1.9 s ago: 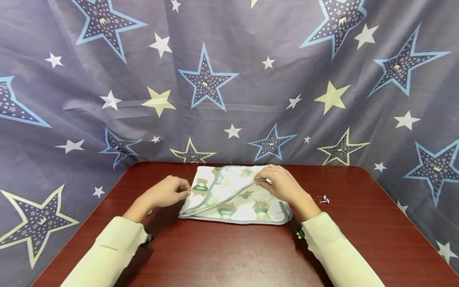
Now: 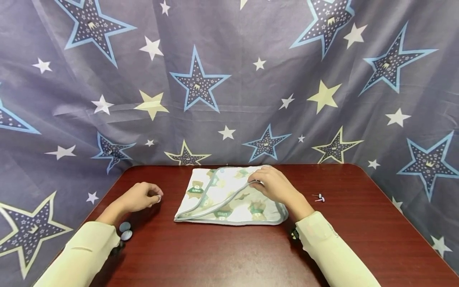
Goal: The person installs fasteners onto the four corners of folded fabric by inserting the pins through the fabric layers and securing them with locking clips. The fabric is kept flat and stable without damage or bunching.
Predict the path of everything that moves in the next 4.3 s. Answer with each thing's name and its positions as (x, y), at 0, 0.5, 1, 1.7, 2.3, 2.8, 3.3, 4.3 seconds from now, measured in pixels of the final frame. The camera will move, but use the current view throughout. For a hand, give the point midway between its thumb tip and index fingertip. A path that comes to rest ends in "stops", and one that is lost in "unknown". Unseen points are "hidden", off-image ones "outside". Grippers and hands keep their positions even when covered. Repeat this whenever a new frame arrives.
round pale blue locking clip: (158, 197) (181, 177) (211, 171) (240, 172) (244, 173) stops
left hand: (157, 196) (179, 176) (208, 169) (235, 171) (239, 171) stops

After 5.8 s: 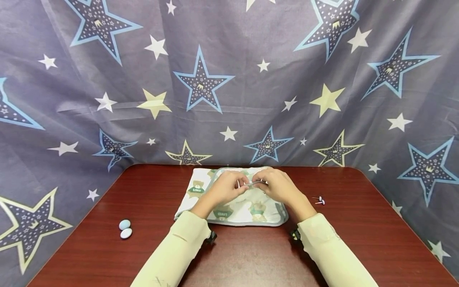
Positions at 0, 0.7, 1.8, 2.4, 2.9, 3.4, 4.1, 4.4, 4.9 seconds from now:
fastener pin with round head: (319, 198) (319, 198) (319, 198) (319, 198) (316, 199) (308, 192) (283, 186) (270, 183) (256, 190)
left hand: (242, 185) (211, 173) (229, 189) (242, 220) (239, 218) (242, 216) (242, 198) (241, 192) (239, 187)
right hand: (248, 182) (266, 176) (305, 194) (313, 198) (312, 199) (303, 193) (278, 185) (266, 184) (249, 190)

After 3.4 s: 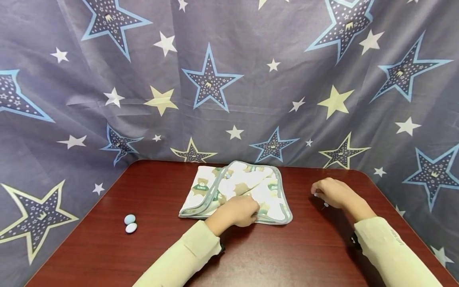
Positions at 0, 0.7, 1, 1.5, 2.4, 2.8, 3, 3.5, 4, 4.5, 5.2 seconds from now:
fastener pin with round head: (314, 194) (289, 187) (277, 183) (263, 190) (255, 191) hidden hidden hidden hidden hidden hidden
left hand: (246, 215) (248, 197) (246, 191) (244, 186) (244, 185) (245, 188) (246, 188) (246, 190) (246, 191) (246, 191) (228, 191)
right hand: (308, 194) (283, 186) (271, 184) (255, 190) (249, 192) stops

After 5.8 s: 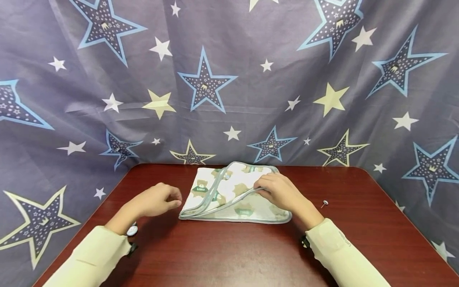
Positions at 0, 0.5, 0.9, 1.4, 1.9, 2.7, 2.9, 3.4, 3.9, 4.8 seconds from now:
round pale blue locking clip: (129, 223) (129, 223) (132, 220) (136, 217) (140, 208) (182, 178) (196, 176) (226, 175) (243, 179) (249, 180)
left hand: (176, 203) (140, 216) (134, 220) (134, 218) (140, 208) (181, 177) (194, 175) (222, 174) (238, 177) (245, 179)

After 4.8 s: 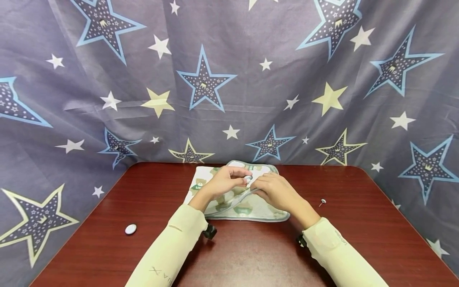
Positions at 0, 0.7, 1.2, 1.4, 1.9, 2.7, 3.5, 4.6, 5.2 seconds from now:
left hand: (243, 177) (244, 180) (244, 178) (241, 183) (244, 196) (217, 170) (224, 172) (244, 216) (241, 214)
right hand: (247, 191) (248, 188) (249, 187) (249, 186) (251, 191) (265, 180) (271, 180) (310, 200) (316, 205)

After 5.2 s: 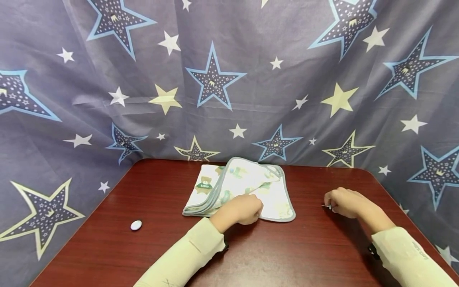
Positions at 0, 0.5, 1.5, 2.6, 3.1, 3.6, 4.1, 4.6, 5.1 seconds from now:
bear-print folded fabric: (240, 191) (240, 190) (236, 183) stops
fastener pin with round head: (328, 206) (322, 207) (288, 199) (257, 192) hidden hidden hidden hidden hidden
left hand: (247, 214) (248, 216) (247, 192) (243, 184) (245, 188) (245, 188) (245, 188) (245, 189) (239, 186)
right hand: (324, 207) (317, 206) (282, 198) (254, 192) (252, 187) stops

